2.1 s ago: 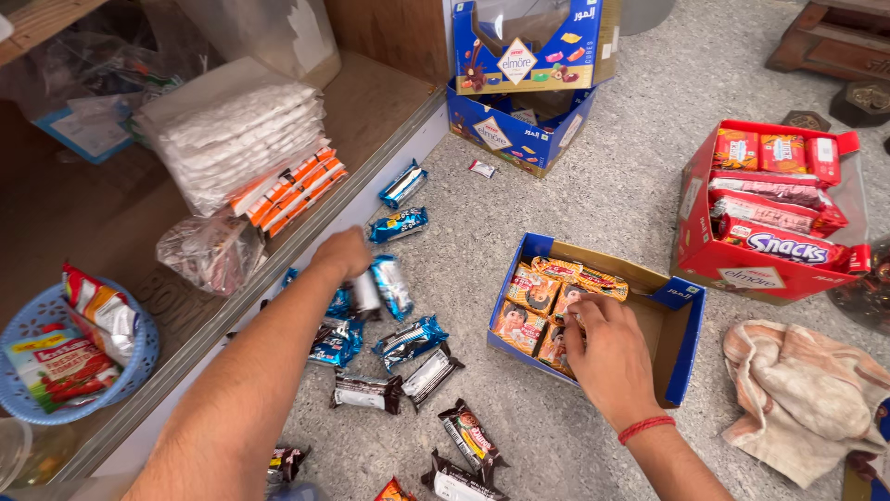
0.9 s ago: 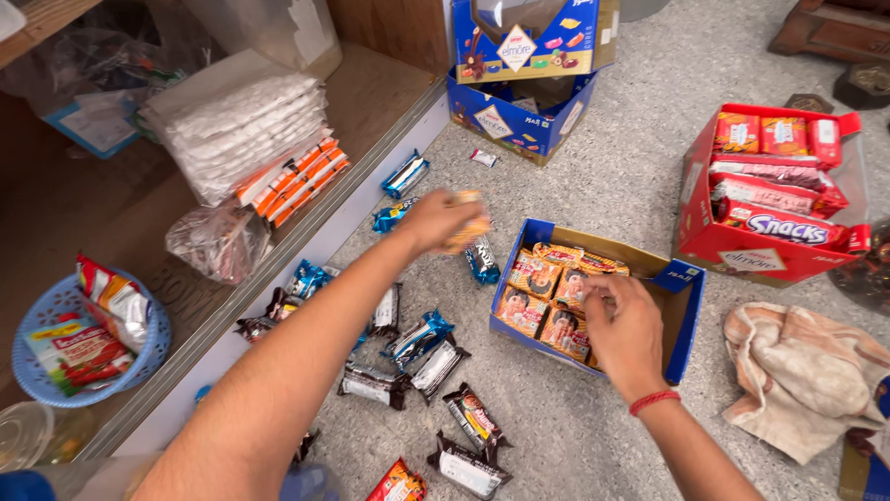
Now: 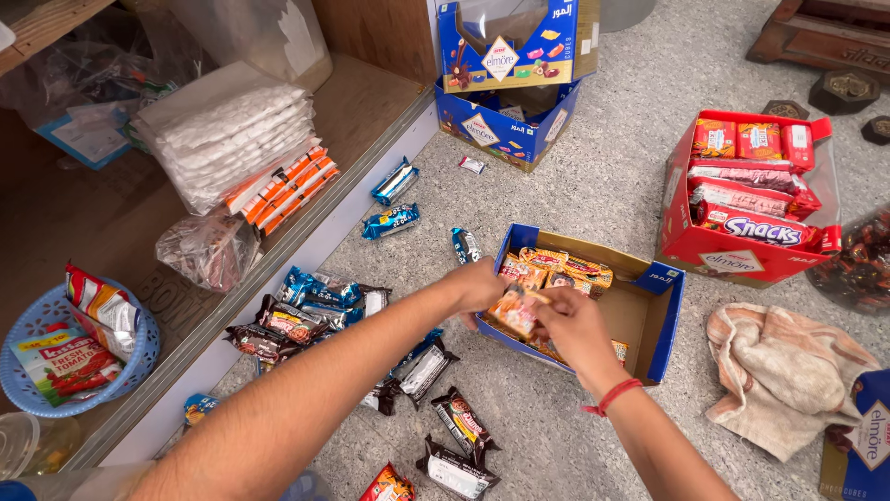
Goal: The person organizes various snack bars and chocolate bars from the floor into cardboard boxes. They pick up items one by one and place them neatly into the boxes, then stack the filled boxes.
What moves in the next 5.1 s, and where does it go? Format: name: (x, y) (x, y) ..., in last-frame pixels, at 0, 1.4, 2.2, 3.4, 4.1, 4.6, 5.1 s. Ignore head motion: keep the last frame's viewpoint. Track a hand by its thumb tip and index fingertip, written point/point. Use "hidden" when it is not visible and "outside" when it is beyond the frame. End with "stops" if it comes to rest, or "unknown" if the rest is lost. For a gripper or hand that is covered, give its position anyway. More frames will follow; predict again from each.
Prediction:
orange biscuit packet: (519, 312) (548, 333) stops
left hand: (506, 283)/(491, 273) (516, 284)/(483, 264) (516, 283)/(485, 264) (511, 293)/(494, 273) (525, 273)/(491, 266) (509, 266)/(497, 268) (386, 292)/(366, 290)
right hand: (529, 302)/(531, 301) (614, 352)/(607, 345) (613, 347)/(621, 332) (536, 282)/(559, 290) (543, 292)/(542, 304) (558, 278)/(575, 300) (573, 280)/(578, 293)

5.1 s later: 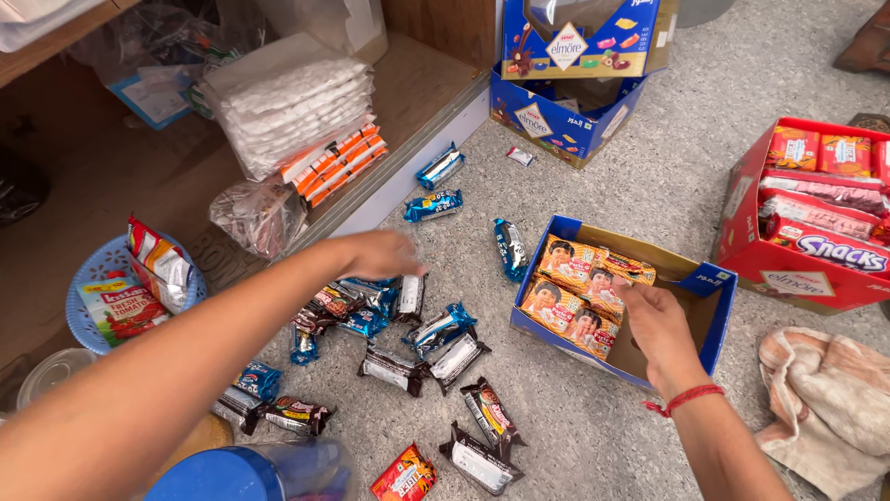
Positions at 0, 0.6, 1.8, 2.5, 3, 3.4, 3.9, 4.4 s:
dark brown snack bar: (338, 299) (340, 304) (487, 301) (494, 330) (502, 339) (483, 249) (668, 279) (632, 341)
left hand: (424, 275)/(402, 271) (306, 310)/(335, 283) (510, 294)/(483, 308) (423, 299)/(423, 258) (502, 359)/(497, 294) (493, 273)/(481, 202) (642, 314)/(677, 225) (535, 294)/(534, 231)
right hand: (618, 282)/(619, 297) (615, 286)/(641, 284) (621, 294)/(621, 289) (620, 293)/(619, 291) (620, 293)/(620, 290) (628, 287)/(626, 283) (652, 274)/(677, 251) (628, 322)/(649, 310)

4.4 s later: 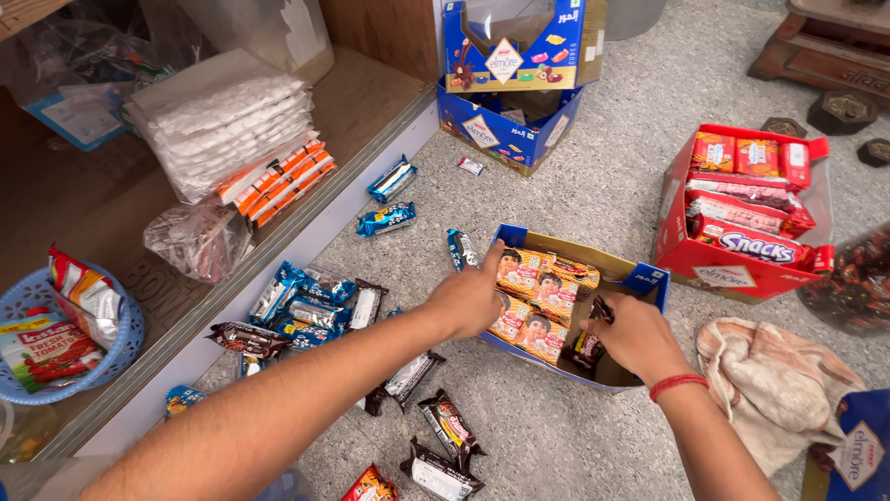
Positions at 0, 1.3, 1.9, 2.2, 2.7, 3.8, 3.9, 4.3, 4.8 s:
dark brown snack bar: (412, 376) (416, 380) (498, 346) (512, 342) (505, 348) (499, 309) (512, 302) (600, 287) (628, 308)
left hand: (495, 301)/(491, 239) (391, 395)/(437, 342) (484, 376)/(518, 302) (492, 367)/(541, 294) (485, 377)/(535, 303) (508, 353)/(509, 257) (519, 345)/(513, 252) (620, 331)/(592, 234) (612, 359)/(589, 320)
right hand: (584, 323)/(603, 310) (590, 308)/(604, 290) (587, 317)/(607, 295) (573, 347)/(597, 323) (573, 344)/(603, 306) (585, 328)/(602, 333) (589, 304)/(601, 315) (612, 266)/(604, 228) (616, 293)/(641, 274)

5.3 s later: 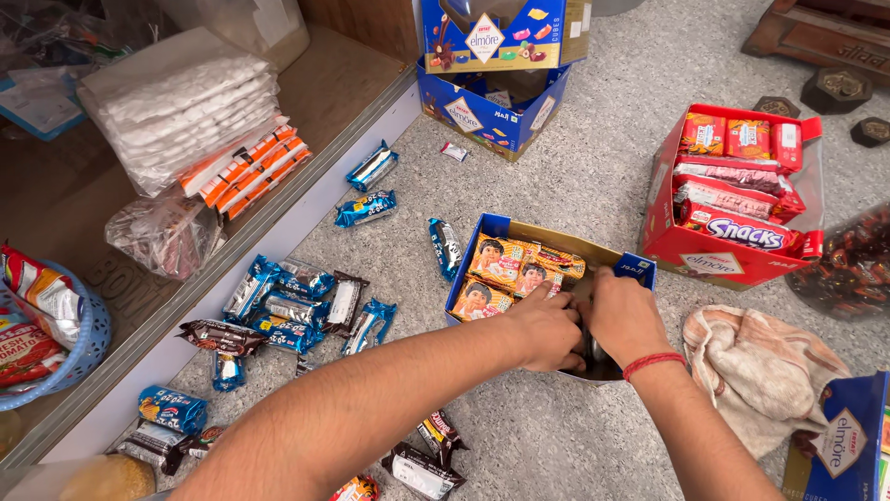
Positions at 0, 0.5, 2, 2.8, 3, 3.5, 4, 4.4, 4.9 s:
dark brown snack bar: (590, 327) (594, 350) stops
dark brown snack bar: (439, 433) (439, 433) (447, 378) (591, 294) (589, 298) (580, 304) (601, 305) stops
dark brown snack bar: (423, 473) (423, 473) (423, 473) (423, 473) (423, 473) (423, 473) (423, 473) (405, 465) (412, 363)
dark brown snack bar: (343, 302) (343, 302) (343, 302) (343, 302) (343, 302) (343, 302) (345, 292) (346, 286) (355, 278)
left hand: (577, 371)/(570, 355) (587, 400)/(563, 354) (408, 281)/(407, 263) (608, 400)/(594, 362) (614, 411)/(593, 361) (608, 415)/(592, 382) (412, 240)/(419, 216) (356, 304)/(351, 283) (362, 300)/(355, 258)
right hand: (586, 302)/(604, 286) (594, 316)/(585, 306) (453, 410)/(451, 355) (615, 296)/(612, 274) (603, 310)/(605, 285) (589, 310)/(601, 291) (503, 304)/(503, 295) outside/(414, 446) (424, 390)/(438, 359)

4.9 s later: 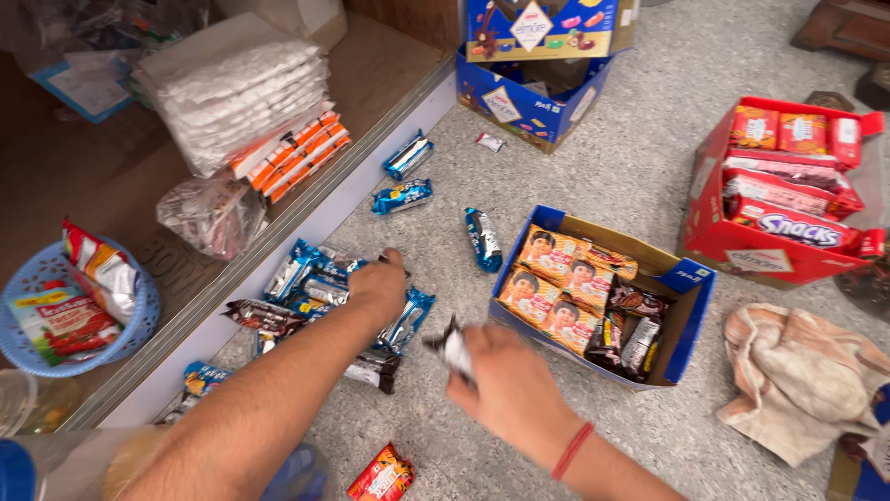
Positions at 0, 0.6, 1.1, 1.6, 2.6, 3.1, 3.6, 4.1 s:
dark brown snack bar: (455, 351) (634, 326) (649, 349) (649, 349) (634, 365) stops
dark brown snack bar: (388, 267) (523, 188) (638, 269) (661, 300) (629, 318) hidden hidden hidden
dark brown snack bar: (371, 370) (371, 370) (371, 370) (371, 370) (371, 370) (371, 370) (325, 371) (338, 352)
dark brown snack bar: (263, 316) (263, 316) (263, 316) (263, 316) (263, 316) (263, 316) (263, 326) (287, 325)
left hand: (392, 290)/(385, 248) (531, 204)/(499, 164) (644, 290)/(610, 249) (634, 356)/(626, 298) (580, 400)/(614, 334) (528, 281)/(526, 243) (244, 317)/(268, 297) (261, 340)/(265, 315)
right hand: (459, 379)/(473, 349) (614, 315)/(641, 297) (637, 307)/(631, 291) (641, 308)/(654, 290) (641, 374)/(645, 346) (590, 320)/(614, 310) (361, 391)/(364, 364) (372, 382)/(374, 339)

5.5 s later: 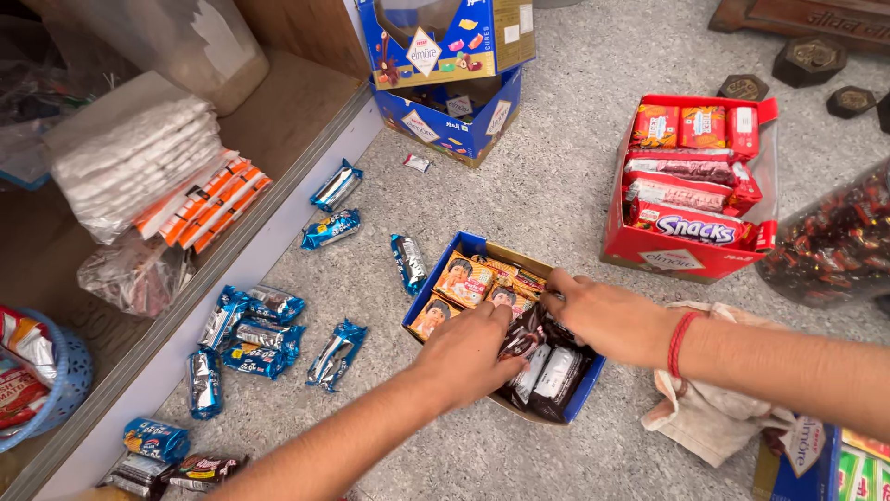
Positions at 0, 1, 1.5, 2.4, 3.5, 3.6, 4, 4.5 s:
dark brown snack bar: (559, 331) (543, 368) (556, 381) stops
dark brown snack bar: (521, 335) (520, 374) stops
dark brown snack bar: (206, 472) (206, 472) (223, 453) (196, 464) (474, 442) (484, 444) (475, 443) (468, 440)
left hand: (521, 366)/(500, 325) (241, 397)/(235, 384) (229, 466)/(227, 449) (234, 447)/(223, 440) (454, 406)/(449, 399) (469, 410)/(459, 402) (467, 414)/(453, 405) (470, 403)/(461, 390)
right hand: (573, 328)/(547, 304) (564, 341)/(539, 333) (538, 310)/(524, 289) (554, 291)/(542, 275) (509, 337)/(525, 299) (511, 339)/(525, 292) (499, 343)/(520, 289) (499, 332)/(538, 301)

